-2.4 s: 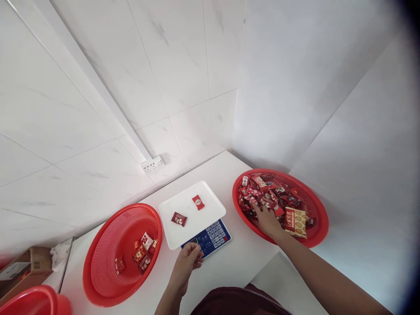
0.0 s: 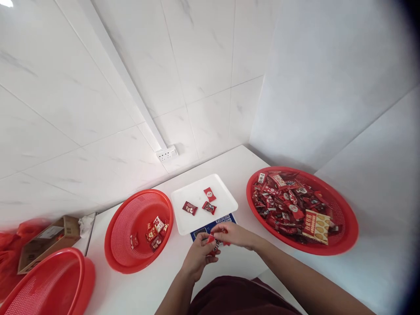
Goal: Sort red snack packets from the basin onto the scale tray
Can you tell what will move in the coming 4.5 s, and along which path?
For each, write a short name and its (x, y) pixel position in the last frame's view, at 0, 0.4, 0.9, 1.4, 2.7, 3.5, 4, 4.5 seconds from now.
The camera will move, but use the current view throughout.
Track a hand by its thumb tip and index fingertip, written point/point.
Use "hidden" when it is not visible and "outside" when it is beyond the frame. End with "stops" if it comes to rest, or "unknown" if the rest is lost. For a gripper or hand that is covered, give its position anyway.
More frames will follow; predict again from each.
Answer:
red packet with black label: (215, 245) (216, 252) (213, 228) (205, 209) stops
small orange candy packet: hidden hidden hidden (223, 238) (200, 197) stops
left hand: (217, 240)/(212, 238) (223, 250)/(221, 250) (208, 227)/(205, 226) (216, 238)/(217, 240) (212, 245)/(210, 245) (214, 244)/(211, 244) (216, 243)/(215, 243) (243, 231)/(229, 213)
right hand: (214, 233)/(212, 233) (219, 244)/(227, 249) (221, 233)/(222, 236) (219, 243)/(216, 228) (280, 207)/(285, 195) (304, 199)/(300, 197) unknown

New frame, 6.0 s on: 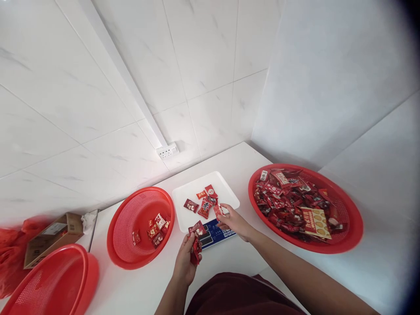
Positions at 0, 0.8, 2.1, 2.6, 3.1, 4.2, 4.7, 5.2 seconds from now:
red packet with round logo: (196, 254) (209, 264) (213, 258) (215, 264) (207, 241) (210, 239) (211, 241) (223, 239)
red packet with white label: hidden hidden (216, 242) (221, 247) (227, 233) (229, 238) (240, 236) (241, 253)
dark red snack packet: (198, 229) (219, 239) (236, 244) (236, 259) (240, 241) (240, 245) (247, 243) hidden
left hand: (195, 232)/(196, 234) (214, 241)/(215, 243) (218, 242)/(216, 239) (225, 248)/(224, 243) (207, 239)/(204, 228) (210, 239)/(209, 228) (213, 238)/(212, 233) (219, 244)/(225, 243)
right hand: (218, 216)/(219, 206) (217, 241)/(218, 245) (232, 235)/(231, 238) (223, 246)/(226, 250) (231, 227)/(232, 231) (231, 230)/(228, 230) (239, 229)/(235, 227) (227, 234)/(229, 243)

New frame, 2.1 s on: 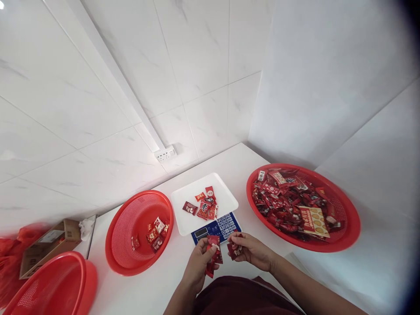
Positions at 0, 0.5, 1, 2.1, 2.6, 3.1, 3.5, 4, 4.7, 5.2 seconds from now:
red packet with round logo: (212, 261) (214, 267) (206, 244) (209, 242) (210, 243) (222, 241) (219, 236) (219, 238) (219, 235) (223, 234)
red packet with white label: (215, 245) (220, 250) (225, 235) (227, 240) (238, 238) (240, 255) (245, 252) (245, 254) (245, 249) (247, 248)
dark red snack packet: (234, 246) (235, 261) (238, 243) (239, 247) (246, 245) hidden hidden hidden hidden hidden
left hand: (217, 245)/(215, 242) (224, 250)/(223, 245) (205, 241)/(202, 231) (208, 242)/(208, 231) (211, 240)/(210, 236) (218, 247)/(224, 245) (219, 241)/(214, 228) (215, 238)/(215, 241) (211, 234)/(213, 239) (213, 232)/(215, 238)
right hand: (230, 237)/(230, 240) (222, 248)/(225, 253) (230, 228)/(231, 233) (229, 232)/(227, 232) (237, 230)/(234, 229) (225, 236)/(227, 245) (227, 237)/(230, 242) (226, 239)/(230, 244) (227, 233)/(231, 239) (229, 233)/(234, 239)

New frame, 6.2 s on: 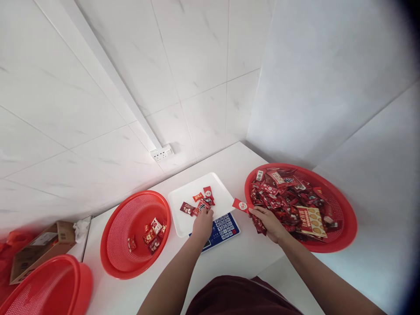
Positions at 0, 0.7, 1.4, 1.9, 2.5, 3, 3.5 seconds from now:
red and white patterned packet: (208, 210) (207, 217) (212, 220) (213, 219) (213, 223) (220, 211) (220, 211)
left hand: (213, 217)/(215, 215) (211, 219)/(204, 210) (208, 214)/(207, 216) (206, 213)/(207, 217) (207, 215)/(208, 219) (205, 218)/(204, 216) (203, 213)/(196, 205)

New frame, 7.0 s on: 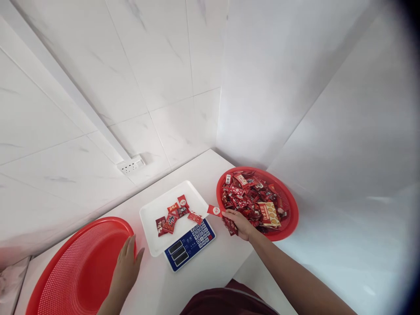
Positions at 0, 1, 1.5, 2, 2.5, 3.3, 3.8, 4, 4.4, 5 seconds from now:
red packet with black label: (171, 222) (162, 219) (114, 249) (122, 265) stops
red and white patterned packet: (195, 218) (195, 218) (195, 218) (195, 218) (195, 218) (185, 209) (147, 218) (119, 239) (122, 252) (122, 252)
red packet with round logo: (215, 211) (215, 211) (215, 211) (216, 212) (215, 212) (215, 212) (215, 211) (214, 212) (195, 223) (174, 219)
red packet with white label: (230, 225) (230, 226) (230, 225) (231, 226) (230, 226) (230, 225) (230, 224) (230, 225) (216, 237) (199, 228)
red plastic basket: (82, 273) (78, 285) stops
left hand: (141, 247)/(134, 236) (164, 220)/(161, 210) (123, 239)/(111, 242) (166, 229)/(164, 219) (184, 215)/(178, 202) (186, 210)/(183, 207) (150, 218)/(146, 216) (126, 235)/(116, 234) (172, 227)/(175, 223) (172, 225)/(168, 220)
right hand: (221, 212)/(224, 216) (222, 213)/(225, 216) (222, 213)/(225, 217) (222, 214)/(225, 218) (221, 214)/(224, 217) (221, 212)/(224, 217) (222, 212)/(225, 217) (220, 214)/(224, 218) (203, 225)/(205, 228) (194, 213)/(192, 220)

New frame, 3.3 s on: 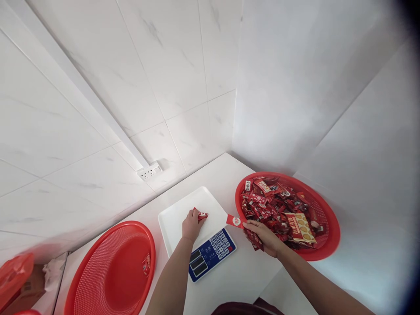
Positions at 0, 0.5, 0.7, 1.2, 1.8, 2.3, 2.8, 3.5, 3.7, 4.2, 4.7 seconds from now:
red and white patterned packet: (202, 216) (165, 224) (140, 244) (144, 258) stops
red packet with round logo: (235, 221) (235, 221) (234, 222) (215, 234) (192, 228) stops
red packet with white label: (253, 238) (254, 238) (253, 239) (238, 251) (219, 239) (210, 237) (198, 235) (211, 254) (216, 260) (211, 261) (213, 248)
dark red snack packet: hidden hidden hidden hidden hidden (221, 241) (223, 235) (211, 229) stops
left hand: (204, 218)/(200, 214) (169, 224)/(164, 222) (147, 241)/(138, 238) (191, 237)/(193, 232) (190, 234)/(186, 229) (210, 245)/(207, 236) (196, 240)/(196, 234) (209, 239)/(211, 240) (215, 243)/(216, 244) (209, 243)/(211, 248) (215, 253)/(209, 241)
right hand: (242, 223)/(246, 229) (244, 223)/(247, 228) (242, 225)/(246, 229) (223, 237)/(226, 240) (212, 223)/(211, 230) (213, 229)/(208, 223) (222, 228)/(219, 225) (226, 237)/(222, 226) (224, 239)/(219, 231) (219, 239)/(217, 239) (222, 239)/(217, 238)

